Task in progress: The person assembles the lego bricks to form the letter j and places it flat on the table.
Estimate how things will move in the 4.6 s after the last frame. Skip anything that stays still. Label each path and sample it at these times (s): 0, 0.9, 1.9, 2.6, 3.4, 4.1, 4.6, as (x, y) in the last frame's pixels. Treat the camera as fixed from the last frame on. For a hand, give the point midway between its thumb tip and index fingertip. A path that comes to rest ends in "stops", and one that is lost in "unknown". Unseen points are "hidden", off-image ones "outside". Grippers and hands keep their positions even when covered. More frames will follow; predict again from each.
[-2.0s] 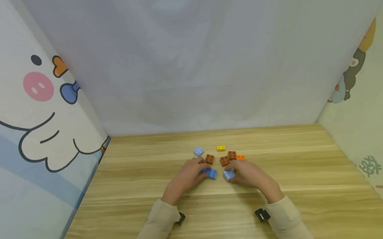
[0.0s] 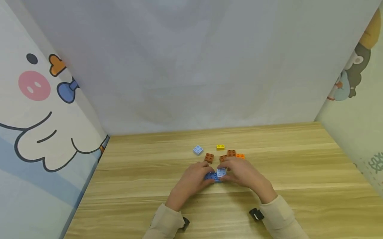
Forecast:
brown square lego brick: (209, 158) (209, 158) (209, 158) (208, 159) (202, 167) (203, 175) (203, 175)
left hand: (211, 174) (211, 174) (209, 157) (208, 157) (202, 166) (203, 173) (204, 174)

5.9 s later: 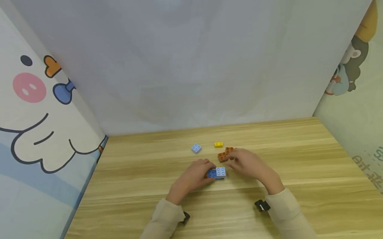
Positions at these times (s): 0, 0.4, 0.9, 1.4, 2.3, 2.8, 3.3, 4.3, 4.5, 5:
orange square lego brick: (239, 154) (238, 154) (238, 154) (234, 156) (221, 167) stops
right hand: (222, 159) (230, 152) (230, 153) (227, 154) (215, 166) (215, 166) (214, 167) (215, 162) (216, 155) (217, 153)

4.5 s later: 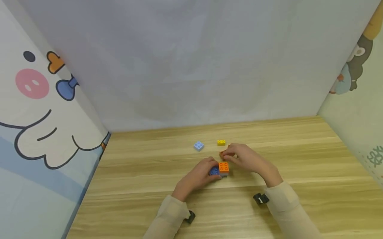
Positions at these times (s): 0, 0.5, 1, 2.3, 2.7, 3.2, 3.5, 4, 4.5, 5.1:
brown square lego brick: (224, 155) (224, 155) (223, 155) (224, 156) (223, 161) stops
right hand: (219, 155) (220, 152) (219, 153) (219, 154) (219, 159) (218, 161) (218, 161) (218, 163) (218, 163) (220, 152)

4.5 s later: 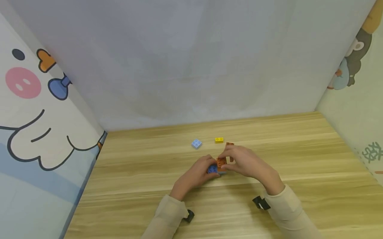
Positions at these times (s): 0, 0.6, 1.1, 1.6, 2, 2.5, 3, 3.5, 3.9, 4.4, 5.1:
brown square lego brick: (230, 145) (230, 146) (229, 146) (229, 146) (229, 147) (228, 148) (225, 151) (222, 156) (221, 160) stops
right hand: (216, 162) (218, 152) (222, 145) (224, 144) (224, 145) (224, 146) (221, 148) (218, 154) (217, 157) stops

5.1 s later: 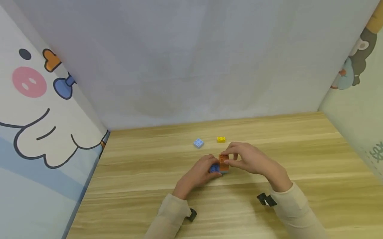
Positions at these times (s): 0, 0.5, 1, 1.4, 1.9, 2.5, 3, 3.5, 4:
light blue square lego brick: (199, 143) (199, 143) (199, 143) (199, 143) (199, 143) (197, 142) (198, 143) (204, 141) (213, 144)
right hand: (219, 157) (218, 156) (213, 148) (207, 142) (201, 138) (195, 139) (196, 140) (202, 139) (211, 142)

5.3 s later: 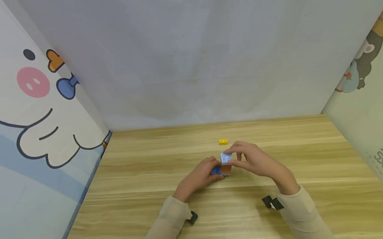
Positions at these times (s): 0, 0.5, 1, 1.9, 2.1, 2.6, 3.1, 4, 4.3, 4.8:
light blue square lego brick: (226, 174) (227, 174) (227, 174) (226, 177) (226, 177) (227, 173) (225, 166) stops
orange square lego brick: (226, 171) (227, 172) (227, 172) (226, 174) (226, 175) (227, 169) (225, 161) stops
brown square lego brick: (226, 168) (227, 169) (227, 169) (226, 172) (226, 172) (226, 166) (224, 156) stops
brown square lego brick: (226, 165) (226, 166) (227, 166) (226, 169) (226, 169) (226, 161) (224, 151) stops
light blue square lego brick: (226, 158) (226, 159) (227, 159) (226, 162) (226, 162) (226, 154) (223, 144) (223, 150) stops
left hand: (219, 169) (219, 169) (220, 169) (210, 170) (208, 171) (208, 168) (207, 163) stops
right hand: (222, 157) (222, 158) (223, 160) (223, 162) (224, 163) (223, 155) (221, 144) (219, 148) (223, 145) (222, 140)

